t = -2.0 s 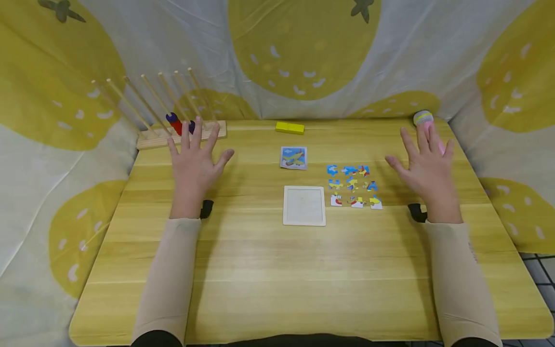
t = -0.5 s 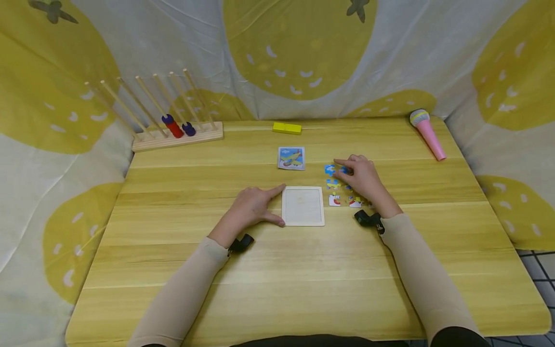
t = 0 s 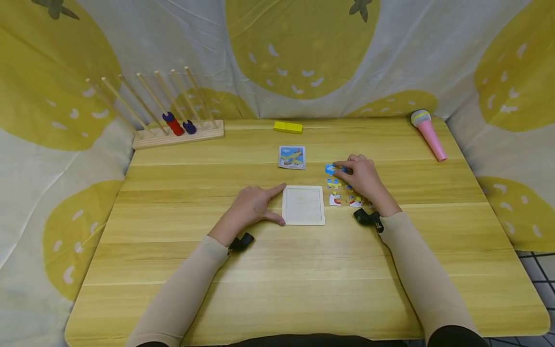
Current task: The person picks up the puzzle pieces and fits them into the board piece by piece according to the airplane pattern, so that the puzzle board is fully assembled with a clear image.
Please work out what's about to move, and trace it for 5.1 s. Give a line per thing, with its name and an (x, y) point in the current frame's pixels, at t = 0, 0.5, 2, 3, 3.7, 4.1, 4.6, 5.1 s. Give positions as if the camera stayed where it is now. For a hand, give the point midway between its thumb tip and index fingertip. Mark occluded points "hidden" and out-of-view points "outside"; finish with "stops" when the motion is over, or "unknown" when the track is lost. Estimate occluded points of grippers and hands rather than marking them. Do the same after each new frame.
blue corner puzzle piece with cloud: (330, 170) (330, 170) (291, 193) stops
blue sky edge puzzle piece: (347, 171) (347, 171) (347, 171) (347, 171) (348, 169) (348, 170) (347, 169) (317, 180)
right hand: (328, 169) (328, 170) (287, 194) (342, 166) (347, 169) (347, 170) (347, 169) (316, 181)

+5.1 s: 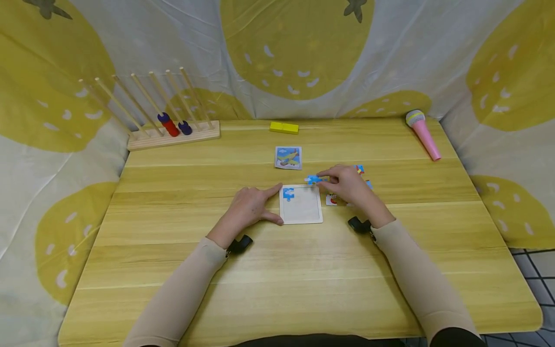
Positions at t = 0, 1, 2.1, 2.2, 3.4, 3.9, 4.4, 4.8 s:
blue sky edge puzzle piece: (313, 180) (299, 192) stops
corner puzzle piece with red airplane tail: (360, 169) (360, 169) (360, 169) (360, 169) (358, 169) (358, 167) (323, 181) (312, 192)
right hand: (312, 181) (293, 192) (331, 167) (343, 164) (356, 169) (357, 169) (322, 181) (308, 192)

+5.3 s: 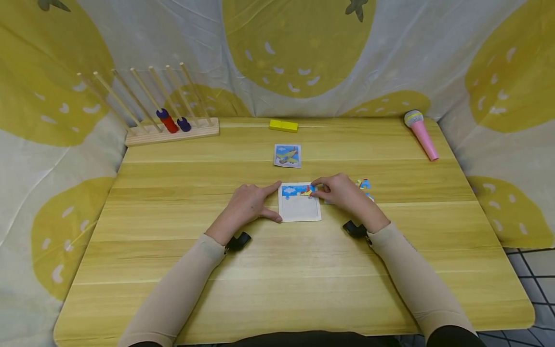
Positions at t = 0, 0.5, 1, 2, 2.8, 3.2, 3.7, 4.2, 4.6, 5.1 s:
blue and yellow airplane nose puzzle piece: (329, 182) (329, 182) (329, 182) (329, 182) (329, 181) (329, 181) (314, 185) (290, 200) stops
right hand: (305, 191) (299, 193) (300, 191) (314, 180) (325, 182) (325, 183) (312, 188) (285, 202) stops

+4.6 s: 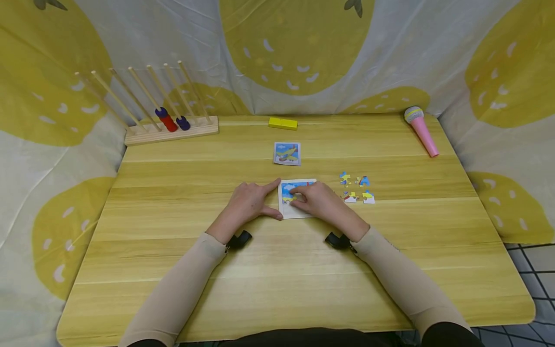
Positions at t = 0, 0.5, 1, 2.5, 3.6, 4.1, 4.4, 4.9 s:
yellow airplane body puzzle piece: (345, 178) (345, 178) (345, 178) (344, 178) (301, 197) stops
right hand: (284, 199) (281, 200) (280, 201) (344, 180) (298, 199) (295, 199) (291, 201) (297, 194)

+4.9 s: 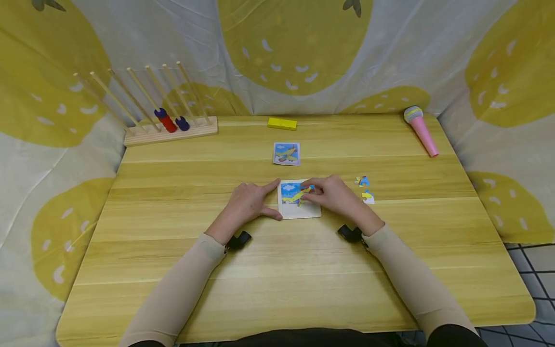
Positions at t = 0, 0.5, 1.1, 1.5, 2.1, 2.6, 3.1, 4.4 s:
blue edge puzzle piece with yellow tab: (363, 181) (363, 181) (363, 181) (363, 181) (362, 181) (339, 186) (311, 198) (311, 197)
right hand: (297, 194) (350, 171) (362, 180) (361, 182) (361, 182) (338, 188) (309, 200) (302, 201)

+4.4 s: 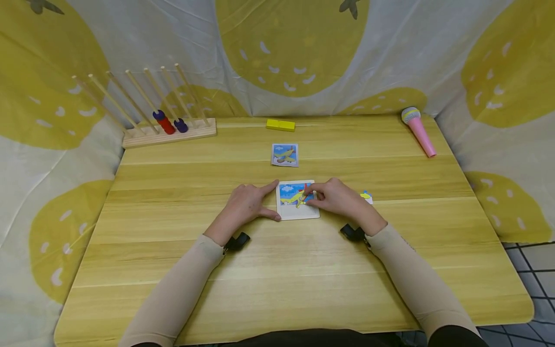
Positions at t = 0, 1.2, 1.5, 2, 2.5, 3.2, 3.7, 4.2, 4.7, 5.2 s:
white square puzzle board: (297, 200) (297, 200) (297, 196) (296, 188) stops
white corner puzzle piece with red mark: (328, 197) (328, 197) (327, 197) (328, 197) (327, 196) (289, 195) stops
left hand: (275, 201) (275, 200) (274, 197) (273, 191) stops
right hand: (300, 202) (325, 190) (325, 197) (325, 197) (326, 199) (289, 197) (283, 197) (280, 195) (278, 196) (312, 185)

